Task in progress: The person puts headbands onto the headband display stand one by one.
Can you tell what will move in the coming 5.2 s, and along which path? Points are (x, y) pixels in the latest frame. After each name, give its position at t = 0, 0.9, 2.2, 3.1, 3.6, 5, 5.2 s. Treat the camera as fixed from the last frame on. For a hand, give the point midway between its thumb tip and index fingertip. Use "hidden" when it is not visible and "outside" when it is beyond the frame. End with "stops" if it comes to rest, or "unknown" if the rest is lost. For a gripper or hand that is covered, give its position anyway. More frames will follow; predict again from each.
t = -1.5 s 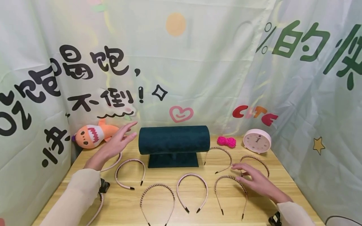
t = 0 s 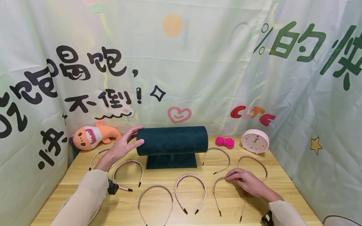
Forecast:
thin pink and black spiral headband: (230, 196) (241, 194) (241, 183) (232, 157) (223, 144) (205, 141) (205, 139)
right hand: (232, 182) (249, 180) (255, 175) (241, 148) (231, 136) (208, 130) (208, 130)

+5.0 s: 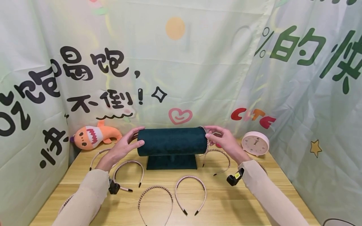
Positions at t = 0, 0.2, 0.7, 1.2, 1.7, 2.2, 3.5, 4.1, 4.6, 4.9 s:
thin pink and black spiral headband: (206, 142) (205, 141) (204, 140) (202, 141) (198, 142) (194, 142) (188, 142) (183, 143) (179, 143) (178, 143)
right hand: (208, 131) (209, 131) (208, 133) (204, 133) (201, 133) (196, 133) (190, 135) (185, 136) (181, 137) (180, 136)

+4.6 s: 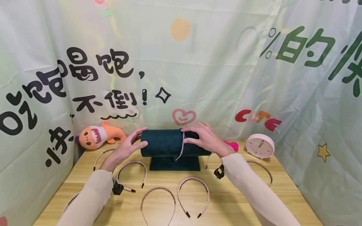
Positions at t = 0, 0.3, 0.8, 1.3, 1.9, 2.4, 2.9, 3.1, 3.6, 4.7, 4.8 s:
right hand: (185, 138) (183, 137) (182, 137) (198, 131) (226, 141) (218, 160) (205, 170) (202, 174) (195, 181) (202, 178) (203, 177)

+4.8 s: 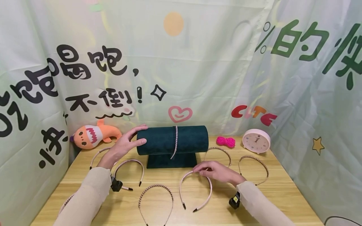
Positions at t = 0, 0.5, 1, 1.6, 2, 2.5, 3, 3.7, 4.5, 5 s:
wide pink toothed headband: (196, 190) (201, 191) (203, 189) (205, 188) (207, 185) (214, 170) (220, 154) (214, 140) (210, 139) (208, 138)
right hand: (200, 174) (205, 174) (211, 175) (217, 178) (221, 175) (226, 163) (231, 144) (220, 131) (212, 129) (210, 127)

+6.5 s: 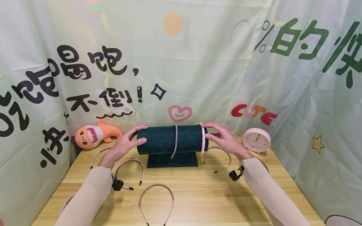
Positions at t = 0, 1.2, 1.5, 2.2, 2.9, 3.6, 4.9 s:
wide pink toothed headband: (203, 138) (198, 139) (194, 139) (188, 139) (185, 139) (181, 139) (181, 139)
right hand: (206, 131) (200, 132) (197, 132) (191, 132) (188, 132) (183, 132) (215, 133)

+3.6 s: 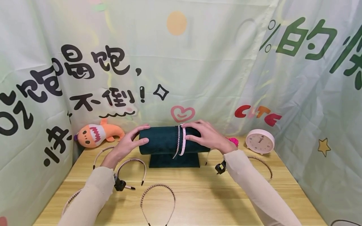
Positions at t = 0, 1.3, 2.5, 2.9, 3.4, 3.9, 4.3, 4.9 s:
right hand: (186, 133) (218, 134) (273, 155) (272, 161) (268, 166) (267, 166) (271, 166) (273, 169)

